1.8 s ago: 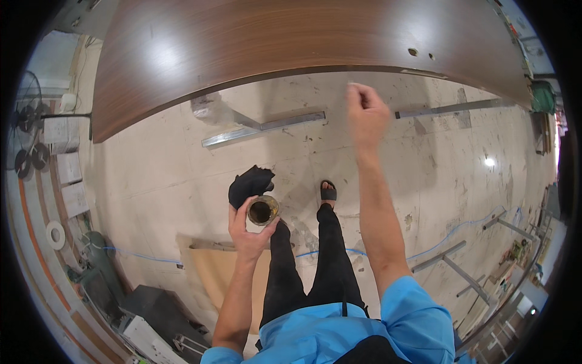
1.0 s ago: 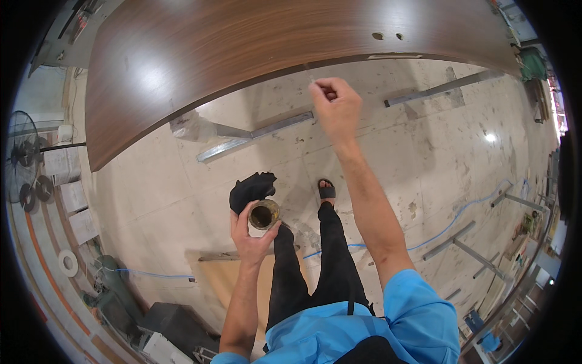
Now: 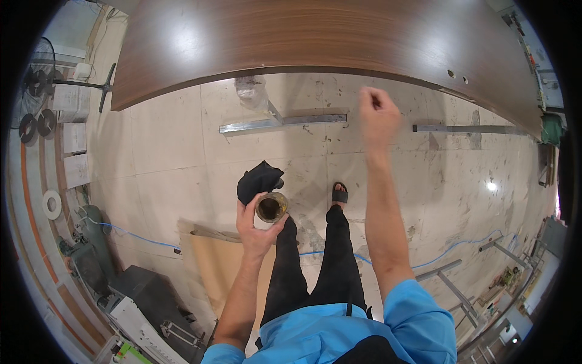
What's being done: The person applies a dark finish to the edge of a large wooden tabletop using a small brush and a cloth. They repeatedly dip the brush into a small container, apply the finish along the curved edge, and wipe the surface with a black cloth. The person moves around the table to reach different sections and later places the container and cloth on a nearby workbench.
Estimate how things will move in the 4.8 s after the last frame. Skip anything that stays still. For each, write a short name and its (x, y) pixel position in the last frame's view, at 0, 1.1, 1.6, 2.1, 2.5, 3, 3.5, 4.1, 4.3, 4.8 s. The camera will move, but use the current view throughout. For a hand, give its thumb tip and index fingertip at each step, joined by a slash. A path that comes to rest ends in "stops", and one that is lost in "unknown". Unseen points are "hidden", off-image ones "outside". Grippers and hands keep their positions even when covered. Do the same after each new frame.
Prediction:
small glass jar of dark finish: (271, 207) (223, 207) (244, 186) (268, 185) (271, 181) (250, 196) (236, 198) (220, 200) stops
black cloth: (258, 181) (209, 189) (223, 168) (247, 162) (256, 158) (240, 173) (227, 177) (211, 175) (207, 177) (205, 175)
small thin brush: (362, 83) (209, 111) (241, 188) (275, 189) (313, 159) (326, 77) (285, 83) (240, 87) (241, 84) (216, 89)
left hand: (280, 216)/(262, 193) (235, 214)/(214, 195) (252, 197)/(232, 176) (276, 196)/(254, 172) (283, 192)/(264, 167) (259, 206)/(244, 182) (245, 208)/(230, 185) (230, 209)/(213, 187) stops
right hand: (362, 91)/(361, 92) (220, 122)/(222, 118) (253, 191)/(248, 186) (293, 193)/(293, 188) (316, 157)/(314, 157) (325, 88)/(326, 88) (283, 89)/(285, 88) (243, 94)/(247, 92) (241, 93)/(244, 92) (221, 96)/(223, 94)

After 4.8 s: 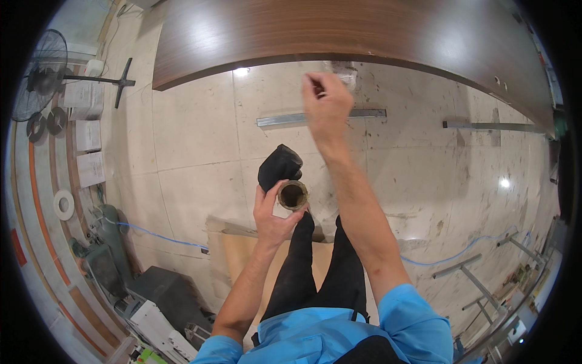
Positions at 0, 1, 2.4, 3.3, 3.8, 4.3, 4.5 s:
small glass jar of dark finish: (292, 196) (289, 195) (316, 184) (374, 187) (330, 179) (348, 186) (367, 190)
black cloth: (279, 167) (276, 167) (308, 154) (374, 130) (389, 69) (447, 110) (451, 100)
small thin brush: (304, 70) (325, 68) (393, 105) hidden hidden hidden hidden
left hand: (303, 204)/(286, 179) (300, 205)/(282, 181) (324, 197)/(311, 170) (373, 205)/(380, 172) (336, 195)/(333, 161) (353, 202)/(354, 167) (369, 205)/(373, 171)
right hand: (310, 79)/(311, 77) (323, 79)/(326, 77) (387, 113)/(386, 110) (379, 132)/(373, 128) (397, 70)/(394, 68) (453, 120)/(452, 115) (456, 111)/(455, 107)

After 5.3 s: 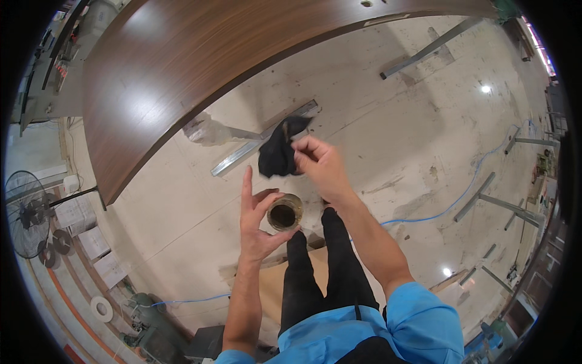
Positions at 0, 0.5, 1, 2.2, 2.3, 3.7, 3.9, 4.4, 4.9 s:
small glass jar of dark finish: (285, 213) (316, 203) (349, 192) (260, 249) (258, 249) (230, 260) (232, 258) (250, 250) (275, 232)
black cloth: (281, 148) (343, 110) (345, 141) (244, 220) (243, 220) (216, 234) (218, 232) (237, 218) (266, 195)
small thin brush: hidden hidden hidden (235, 98) (224, 106) (184, 138) (220, 107) (288, 67) (300, 63)
left hand: (296, 225)/(281, 195) (327, 214)/(318, 183) (355, 204)/(347, 174) (274, 257)/(250, 235) (272, 257)/(248, 236) (243, 266)/(221, 248) (245, 265)/(223, 247) (262, 257)/(242, 234) (287, 242)/(269, 214)
right hand: (294, 155)/(290, 151) (370, 105)/(364, 102) (354, 136)/(353, 135) (232, 109)/(233, 106) (224, 113)/(225, 110) (190, 142)/(193, 140) (220, 115)/(223, 114) (279, 81)/(280, 81) (303, 70)/(303, 70)

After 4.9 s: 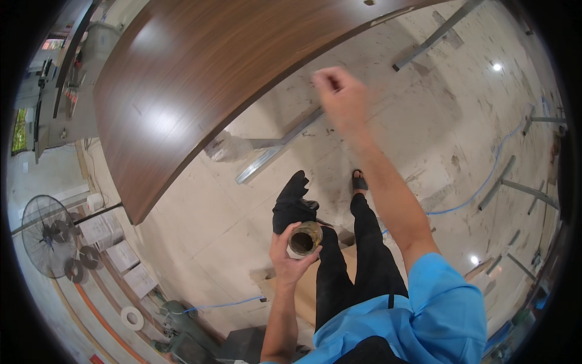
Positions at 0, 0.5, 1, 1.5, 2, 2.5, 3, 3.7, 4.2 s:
small glass jar of dark finish: (304, 240) (315, 229) (323, 217) (337, 202) (357, 186) (371, 175) (374, 164) (415, 136) (423, 129)
black cloth: (293, 205) (306, 193) (314, 180) (330, 164) (351, 147) (365, 133) (376, 125) (404, 104) (413, 96)
small thin brush: (312, 73) (322, 63) (352, 45) (394, 26) (407, 16) (405, 21) (411, 19) (433, 12) (430, 13)
left hand: (315, 248)/(296, 223) (328, 237)/(309, 211) (335, 226)/(316, 197) (346, 213)/(332, 182) (366, 200)/(353, 165) (380, 189)/(367, 153) (384, 178)/(372, 142) (421, 152)/(411, 116) (429, 145)/(420, 110)
right hand: (316, 80)/(316, 79) (336, 64)/(335, 64) (360, 47)/(361, 47) (399, 29)/(398, 30) (408, 28)/(408, 28) (406, 32)/(407, 30) (424, 24)/(423, 24) (433, 21)/(432, 20) (437, 18)/(437, 17)

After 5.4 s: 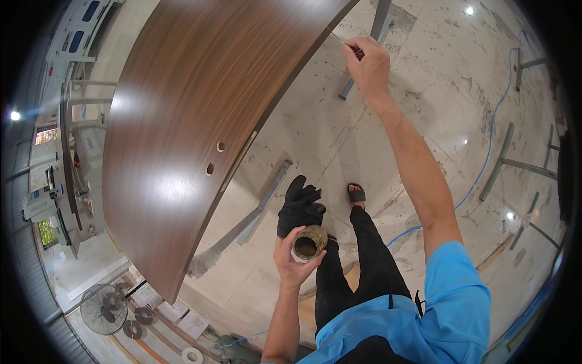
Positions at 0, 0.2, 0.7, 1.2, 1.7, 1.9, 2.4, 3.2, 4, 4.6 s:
small glass jar of dark finish: (308, 244) (311, 241) (315, 237) (315, 235) (323, 228) (333, 236) (343, 203) (402, 110) (398, 106) (396, 72)
black cloth: (299, 207) (303, 206) (309, 198) (307, 198) (314, 189) (320, 189) (335, 165) (384, 68) (388, 69) (398, 44)
small thin brush: (337, 38) (311, 70) (344, 33) (360, 15) (338, 183) (335, 198) (402, 2) outside hidden hidden
left hand: (323, 250)/(301, 227) (326, 247)/(305, 224) (329, 244)/(308, 220) (328, 241)/(308, 217) (332, 240)/(319, 210) (338, 247)/(331, 218) (357, 217)/(344, 181) (416, 129)/(396, 88) (411, 123)/(392, 85) (404, 99)/(400, 56)
right hand: (340, 52)/(340, 51) (331, 67)/(332, 64) (348, 41)/(349, 41) (362, 22)/(362, 22) (345, 188)/(346, 189) (338, 210)/(338, 210) (404, 7)/(404, 5) outside (378, 5)/(378, 6) (393, 40)/(387, 47)

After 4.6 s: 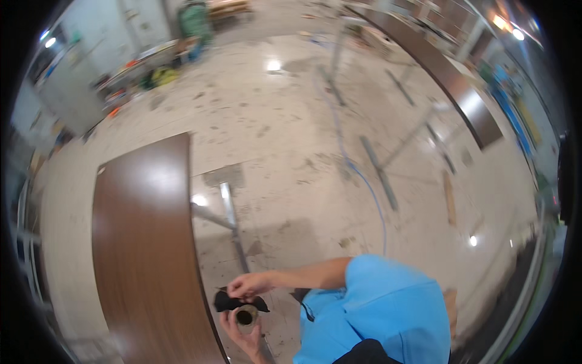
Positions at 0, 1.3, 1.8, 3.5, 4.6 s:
small glass jar of dark finish: (246, 318) (245, 321) outside outside outside
black cloth: (235, 301) (227, 312) (194, 252) outside outside
left hand: (259, 321)/(240, 310) (261, 319)/(231, 315) (273, 363)/outside outside outside
right hand: (231, 296)/(233, 298) (241, 304)/(229, 301) (199, 245)/(184, 252) outside outside

